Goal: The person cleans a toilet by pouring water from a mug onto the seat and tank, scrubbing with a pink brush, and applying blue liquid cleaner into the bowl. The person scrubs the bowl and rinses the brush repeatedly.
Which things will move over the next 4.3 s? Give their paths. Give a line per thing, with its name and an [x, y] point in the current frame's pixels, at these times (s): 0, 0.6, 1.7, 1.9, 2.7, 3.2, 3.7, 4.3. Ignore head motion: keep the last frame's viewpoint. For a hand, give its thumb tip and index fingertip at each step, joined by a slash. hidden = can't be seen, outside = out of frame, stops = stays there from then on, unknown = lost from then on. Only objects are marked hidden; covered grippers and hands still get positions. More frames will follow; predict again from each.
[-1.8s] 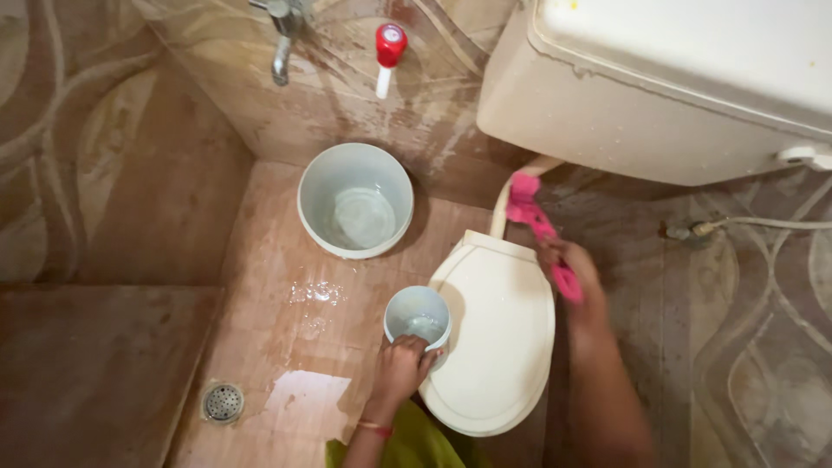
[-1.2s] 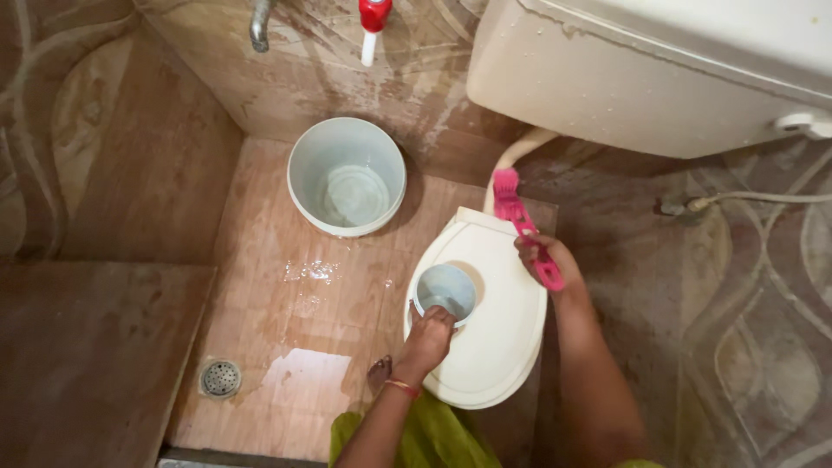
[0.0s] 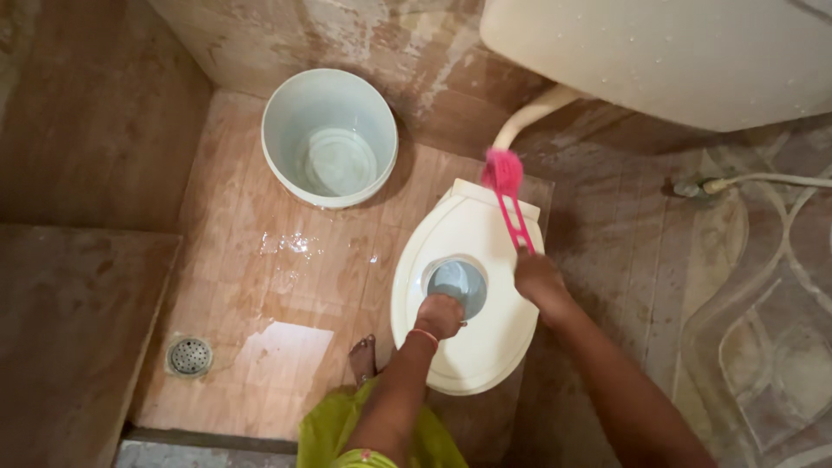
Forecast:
pink toilet brush: [515, 214] [528, 173] [535, 228] [545, 226] [532, 216] [575, 233] [556, 217] [523, 217]
right hand: [526, 259]/[526, 255] [539, 227]/[541, 200] [558, 280]/[548, 252] [575, 268]/[562, 241] [535, 240]/[531, 219] [584, 273]/[581, 240] [559, 246]/[554, 230] [518, 243]/[518, 228]

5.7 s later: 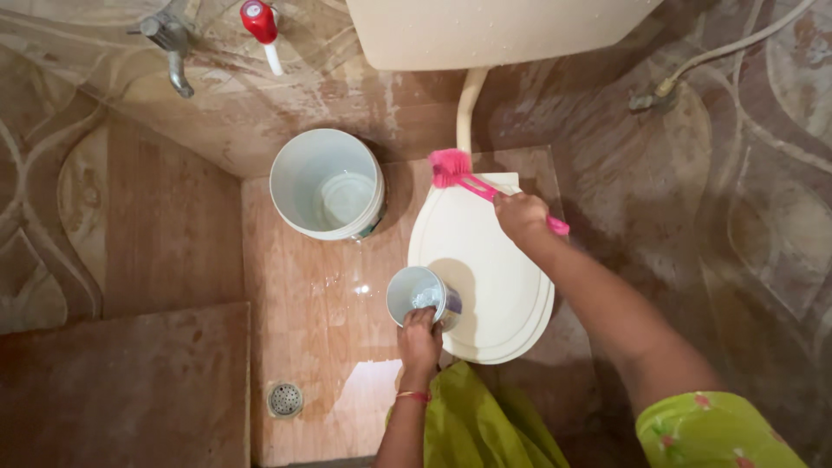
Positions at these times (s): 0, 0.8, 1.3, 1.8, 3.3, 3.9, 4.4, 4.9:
pink toilet brush: [490, 192] [554, 220] [563, 234] [567, 239] [556, 309] [556, 319] [533, 294] [492, 314]
small white plastic mug with label: [422, 299] [416, 302] [414, 305] [418, 313] [412, 337] [410, 340] [393, 340] [381, 347]
left hand: [440, 322]/[436, 307] [428, 331]/[426, 318] [426, 335]/[423, 322] [430, 343]/[430, 332] [426, 363]/[425, 351] [422, 366]/[422, 351] [404, 369]/[401, 356] [391, 373]/[390, 356]
right hand: [514, 206]/[512, 198] [564, 239]/[563, 232] [564, 250]/[572, 249] [577, 270]/[582, 255] [565, 341]/[565, 326] [561, 360]/[562, 341] [545, 349]/[540, 316] [512, 368]/[508, 342]

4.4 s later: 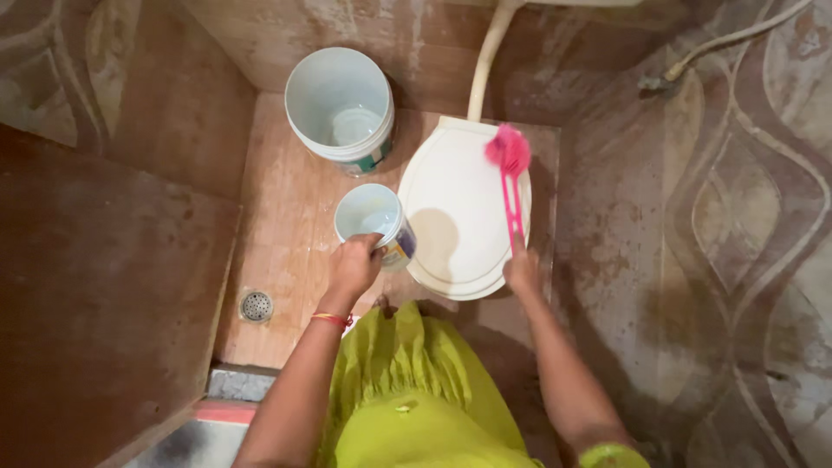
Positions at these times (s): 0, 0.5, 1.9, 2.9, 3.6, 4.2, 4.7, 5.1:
pink toilet brush: [514, 211] [472, 228] [459, 203] [470, 254] [445, 235] [478, 219] [465, 265] [460, 266]
small white plastic mug with label: [374, 224] [363, 228] [346, 239] [333, 243] [327, 248] [334, 253] [344, 249] [352, 255]
left hand: [382, 251]/[381, 240] [369, 253]/[370, 238] [350, 268]/[357, 254] [341, 268]/[344, 257] [334, 271]/[337, 258] [338, 282]/[343, 267] [349, 278]/[353, 265] [356, 279]/[361, 267]
right hand: [515, 261]/[516, 233] [482, 278]/[482, 256] [475, 237]/[485, 217] [500, 277]/[494, 256] [475, 265]/[467, 241] [485, 255]/[498, 235] [482, 313]/[492, 295] [465, 312]/[475, 305]

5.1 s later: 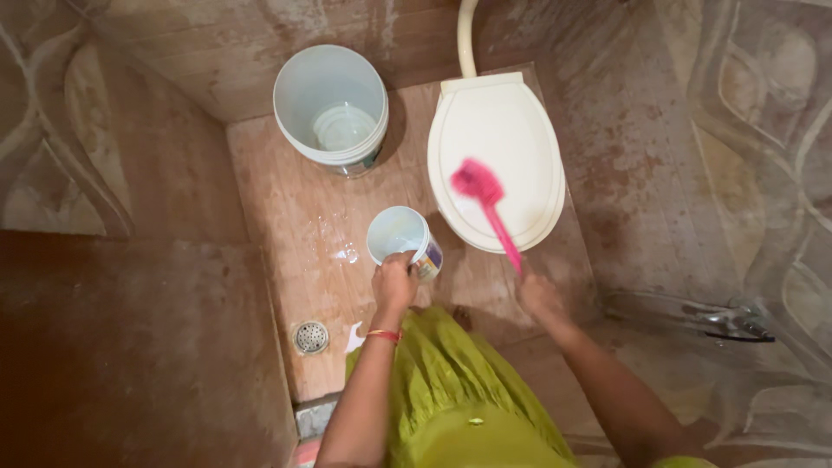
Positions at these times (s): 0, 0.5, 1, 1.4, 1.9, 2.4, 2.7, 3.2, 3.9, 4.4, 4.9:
pink toilet brush: [502, 231] [507, 232] [552, 259] [545, 256] [555, 246] [511, 144] [580, 192] [520, 198] [547, 198] [519, 176] [511, 163]
small white plastic mug with label: [404, 243] [424, 243] [475, 288] [484, 254] [445, 222] [442, 232] [445, 235] [444, 232] [444, 233] [443, 232] [442, 239]
left hand: [415, 265]/[416, 253] [432, 265]/[434, 253] [486, 256]/[486, 248] [496, 247]/[490, 235] [454, 247]/[455, 235] [453, 254]/[452, 244] stops
right hand: [518, 274]/[525, 266] [510, 264]/[513, 259] [548, 292]/[552, 281] [544, 289]/[546, 277] [564, 290]/[565, 273] [531, 189]/[529, 170] [575, 228]/[582, 211] [533, 235]/[534, 234] [544, 242]/[550, 230] [539, 220]/[535, 197] [540, 200]/[530, 181]

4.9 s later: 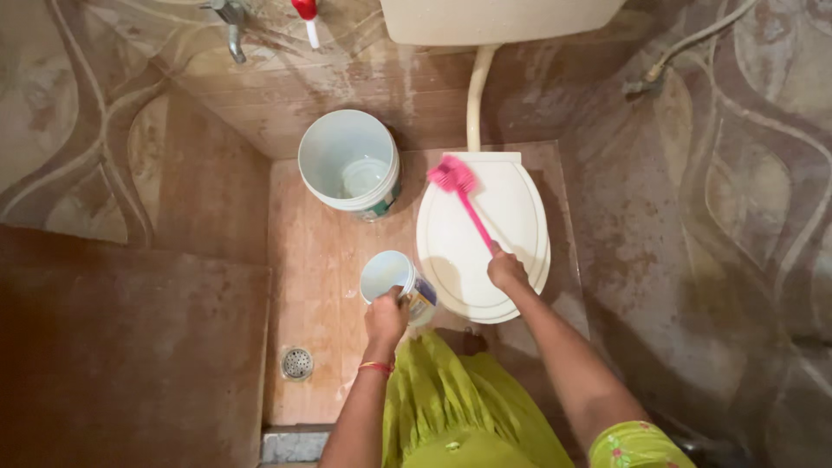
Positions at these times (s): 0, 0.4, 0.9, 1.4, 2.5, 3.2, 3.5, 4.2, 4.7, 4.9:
pink toilet brush: [477, 221] [498, 262] [528, 267] [461, 272] [414, 272] [442, 279] [451, 268] [513, 254] [562, 262] [547, 293]
small white plastic mug with label: [397, 286] [419, 278] [442, 287] [444, 306] [413, 291] [434, 297] [437, 280] [467, 266] [418, 290] [427, 291]
white toilet lid: [482, 238] [482, 238] [482, 238] [482, 238] [503, 221] [508, 112] stops
left hand: [406, 297]/[403, 288] [430, 289]/[423, 284] [466, 292]/[464, 285] [472, 292]/[462, 290] [418, 299]/[417, 294] [443, 299]/[442, 295] [453, 281]/[449, 277] [501, 272]/[495, 269] [449, 280]/[433, 275] [458, 282]/[442, 279]
right hand: [502, 259]/[497, 240] [518, 302]/[512, 280] [530, 312]/[529, 291] [474, 321]/[466, 313] [524, 264]/[525, 267] [540, 192]/[533, 194] [541, 238]/[536, 240] [512, 264]/[512, 268] [590, 288]/[588, 280] [565, 309]/[559, 314]

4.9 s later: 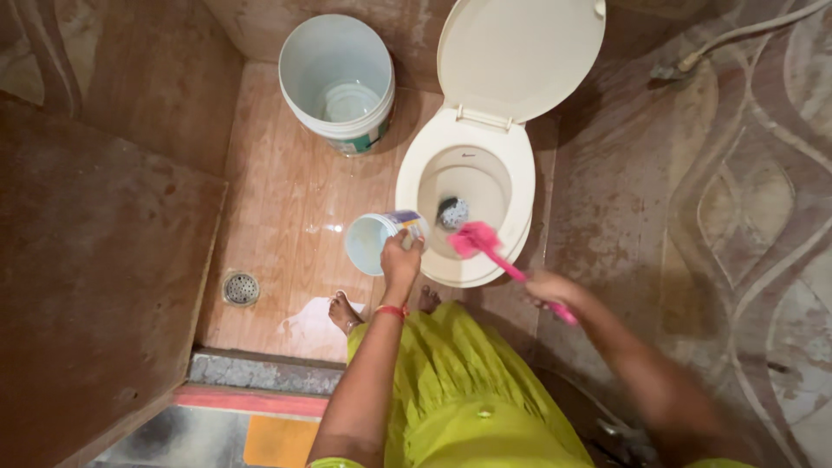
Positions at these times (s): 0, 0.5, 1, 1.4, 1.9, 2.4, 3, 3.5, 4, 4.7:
pink toilet brush: [510, 269] [489, 231] [456, 252] [456, 232] [469, 223] [465, 240] [478, 267] [457, 227] [458, 229] [473, 202]
small white plastic mug with label: [386, 242] [414, 257] [380, 255] [381, 254] [384, 259] [381, 258] [384, 255] [375, 250] [369, 250] [368, 253]
left hand: [421, 239]/[405, 232] [449, 261]/[437, 257] [391, 274]/[384, 248] [390, 271]/[387, 261] [393, 268]/[384, 265] [391, 274]/[385, 265] [393, 267]/[386, 259] [385, 258]/[378, 249] [377, 261]/[371, 251] [381, 269]/[373, 259]
right hand: [523, 288]/[516, 293] [488, 252]/[483, 255] [466, 273]/[461, 273] [463, 259]/[458, 258] [458, 235]/[449, 238] [489, 258]/[484, 260] [510, 285]/[508, 283] [486, 253]/[486, 255] [468, 251]/[464, 247] [490, 211]/[492, 204]

